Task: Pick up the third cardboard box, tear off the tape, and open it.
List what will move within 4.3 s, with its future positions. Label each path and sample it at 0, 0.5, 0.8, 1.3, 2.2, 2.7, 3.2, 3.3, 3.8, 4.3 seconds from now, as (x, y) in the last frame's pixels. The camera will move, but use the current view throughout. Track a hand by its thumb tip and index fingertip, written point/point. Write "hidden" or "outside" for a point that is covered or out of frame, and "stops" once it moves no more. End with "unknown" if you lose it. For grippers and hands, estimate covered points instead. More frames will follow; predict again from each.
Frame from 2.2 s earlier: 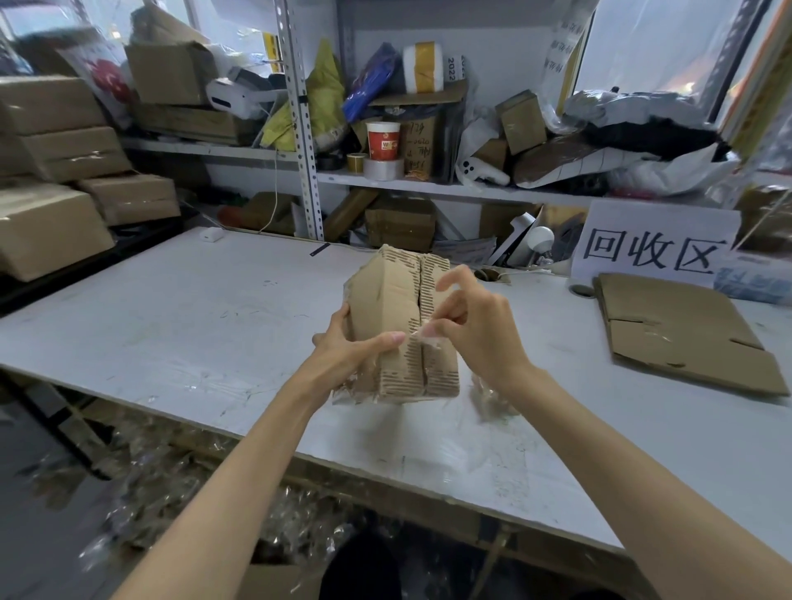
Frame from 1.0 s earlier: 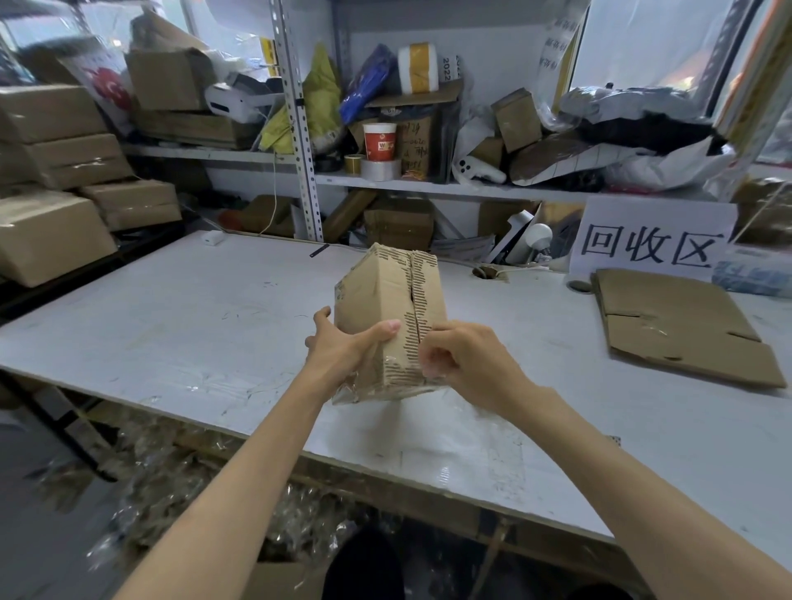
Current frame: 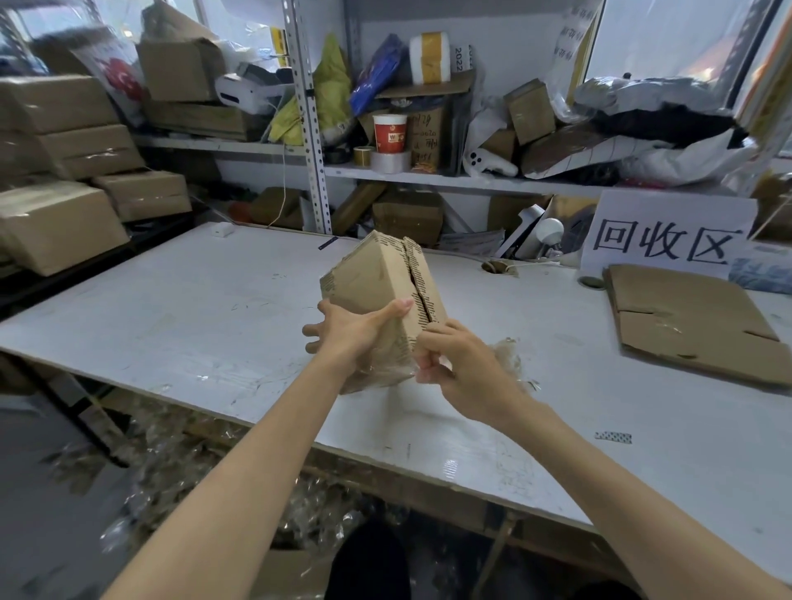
small brown cardboard box: (380, 309) (372, 314) (368, 320) (373, 316) (376, 315) (378, 317) (397, 296) (402, 290) (406, 288) (400, 290)
crumpled wad of clear tape: (509, 361) (509, 361) (509, 361) (509, 361) (500, 382) stops
strip of clear packing tape: (417, 365) (418, 350) (430, 355) (435, 326) (492, 358) hidden hidden hidden hidden hidden
left hand: (412, 300)/(335, 302) (376, 295)/(336, 294) (398, 319)/(332, 292) (396, 328)/(340, 278) (397, 334)/(344, 280) (400, 323)/(339, 279) (359, 279)/(360, 268) (360, 274)/(360, 265) (400, 281)/(366, 226) (402, 328)/(383, 237)
right hand: (428, 372)/(430, 369) (423, 345)/(446, 328) (436, 357)/(423, 347) (431, 326)/(437, 310) (499, 350)/(501, 346) (425, 321)/(432, 325) (442, 318)/(442, 286) (445, 321)/(448, 282) (423, 298)/(438, 242) (435, 269)/(474, 254)

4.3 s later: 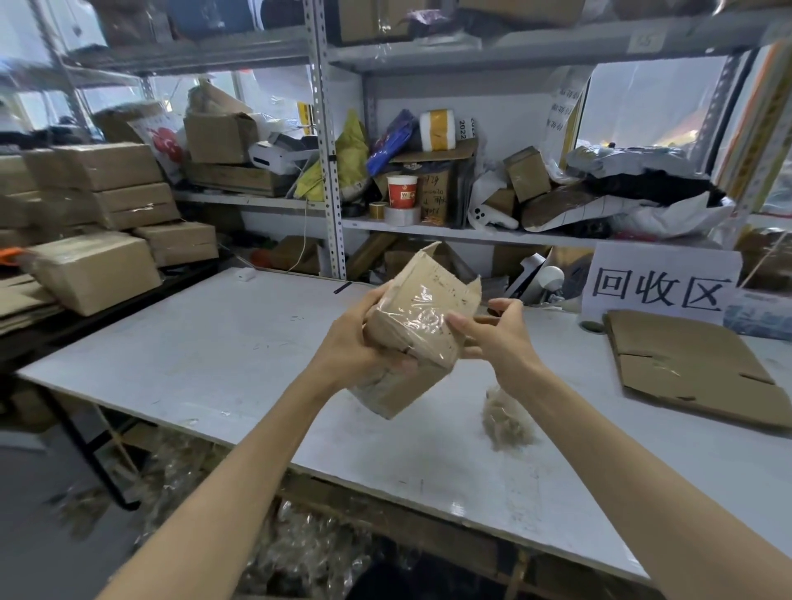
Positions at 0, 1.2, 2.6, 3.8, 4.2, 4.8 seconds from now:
small brown cardboard box: (415, 332) (419, 353) (391, 352) (421, 337) stops
strip of clear packing tape: (415, 322) (440, 340) (426, 333) (459, 355) (448, 343) (443, 337)
left hand: (417, 365)/(400, 285) (429, 374)/(416, 310) (441, 386)/(420, 301) (439, 364)/(418, 309) (439, 357)/(419, 302) (433, 347)/(415, 300)
right hand: (446, 313)/(479, 300) (458, 349)/(471, 340) (430, 326)/(422, 329) (465, 321)/(462, 334) (456, 344)/(454, 329) (441, 336)/(452, 337)

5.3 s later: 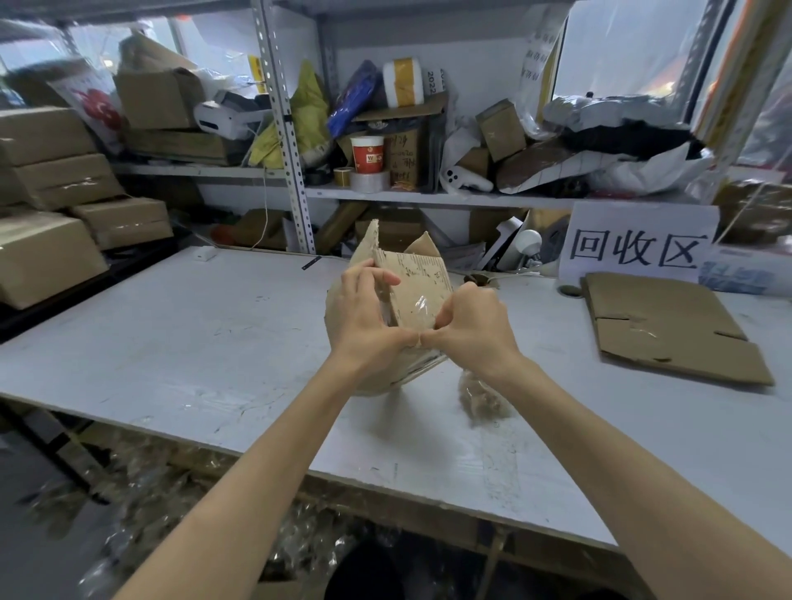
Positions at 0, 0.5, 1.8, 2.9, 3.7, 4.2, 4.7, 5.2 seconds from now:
small brown cardboard box: (396, 312) (388, 309) (386, 310) (378, 317) (393, 329) (398, 335) (404, 332) (407, 324)
strip of clear packing tape: (428, 322) (425, 320) (446, 346) (434, 309) (433, 315) (422, 322) (420, 322) (425, 327)
left hand: (423, 335)/(395, 282) (428, 325)/(390, 284) (409, 327)/(358, 282) (394, 332)/(360, 277) (390, 273)/(374, 268) (392, 279)/(377, 262) (387, 265)/(385, 262) (395, 274)/(379, 248)
right hand: (422, 337)/(440, 337) (424, 306)/(438, 312) (429, 308)/(441, 315) (410, 313)/(426, 317) (413, 334)/(426, 301) (431, 314)/(427, 320) (421, 308)/(432, 300) (425, 332)/(437, 336)

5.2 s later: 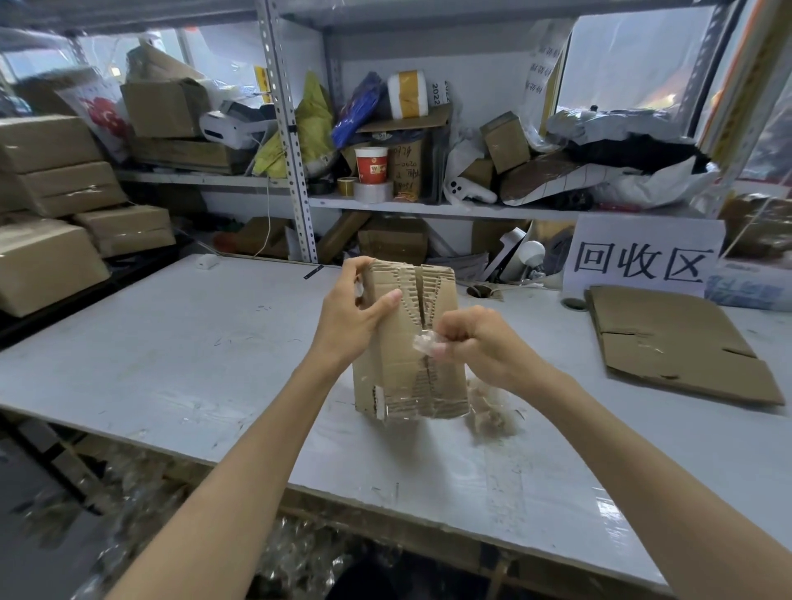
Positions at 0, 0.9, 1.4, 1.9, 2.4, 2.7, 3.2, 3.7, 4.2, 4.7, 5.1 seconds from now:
small brown cardboard box: (410, 340) (416, 343) (401, 339) (373, 344) (373, 346) (374, 348) (378, 354) (375, 358) (373, 360) stops
strip of clear packing tape: (428, 344) (446, 346) (432, 334) (398, 338) (407, 368) (417, 358) (425, 372) (441, 372) (434, 382) (439, 374) (428, 384)
left hand: (398, 289)/(382, 262) (419, 318)/(370, 255) (390, 278)/(380, 270) (382, 313)/(351, 258) (382, 306)/(346, 254) (385, 320)/(352, 255) (399, 326)/(359, 261) (418, 327)/(367, 263) (395, 322)/(344, 267) (396, 348)/(347, 281) (410, 351)/(362, 289)
right hand: (428, 348)/(440, 354) (456, 344)/(452, 331) (434, 331)/(440, 319) (389, 359)/(395, 325) (402, 365)/(406, 368) (414, 349)/(418, 332) (434, 370)/(430, 373) (407, 390)/(423, 371) (438, 374)/(453, 378) (453, 378)/(447, 358) (429, 377)/(437, 367)

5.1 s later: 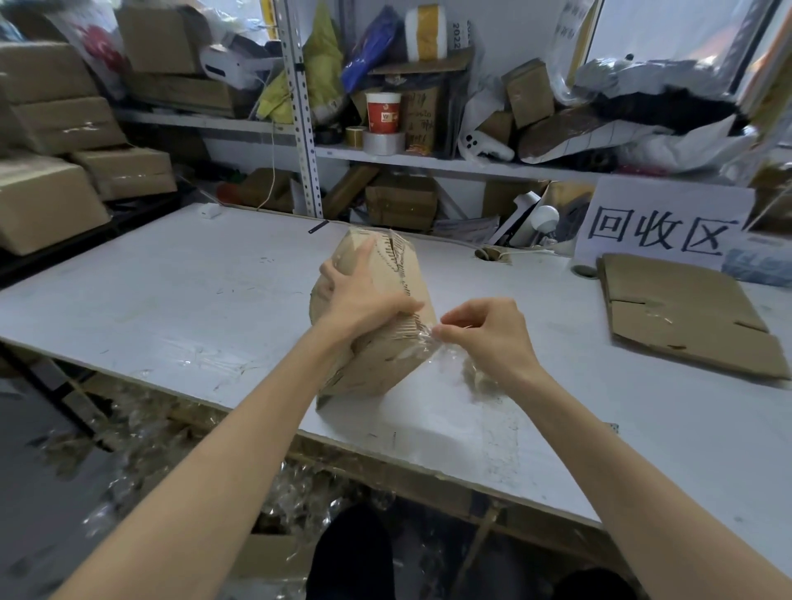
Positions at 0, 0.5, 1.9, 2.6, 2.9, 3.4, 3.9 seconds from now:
small brown cardboard box: (374, 315) (386, 318) (397, 293) (377, 278) (385, 279) (406, 285) (414, 261)
crumpled wad of clear tape: (485, 375) (485, 375) (485, 375) (485, 375) (491, 362) stops
strip of clear packing tape: (432, 336) (482, 321) (454, 301) (522, 305) hidden hidden hidden
left hand: (415, 304)/(368, 238) (413, 301)/(364, 240) (413, 258)/(384, 215) (403, 292)/(348, 220) (409, 298)/(357, 220) (425, 305)/(378, 253) (345, 244)/(353, 234)
right hand: (433, 330)/(442, 321) (489, 314)/(488, 297) (446, 296)/(455, 291) (531, 303)/(527, 298) (492, 361)/(490, 367) (424, 254)/(460, 267) (430, 294)/(451, 273)

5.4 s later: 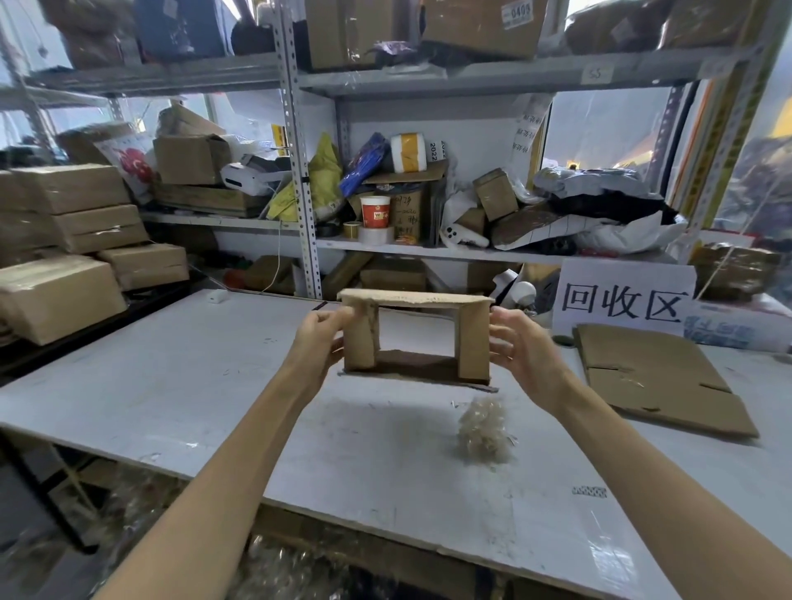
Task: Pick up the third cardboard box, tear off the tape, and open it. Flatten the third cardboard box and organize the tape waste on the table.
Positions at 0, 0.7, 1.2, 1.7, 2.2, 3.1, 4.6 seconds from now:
small brown cardboard box: (416, 338) (442, 322) (538, 323) (637, 364) (661, 360) (659, 371) (659, 371)
left hand: (354, 303)/(348, 312) (368, 286)/(374, 290) (528, 339)/(505, 320) (601, 366)/(566, 331) (617, 376)/(604, 349) (572, 402)/(572, 375) (491, 431)/(475, 408)
right hand: (487, 315)/(474, 321) (519, 297)/(496, 302) (593, 353)/(629, 331) (695, 408)/(738, 382) (705, 382)/(736, 361) (651, 419)/(663, 416) (491, 431)/(496, 414)

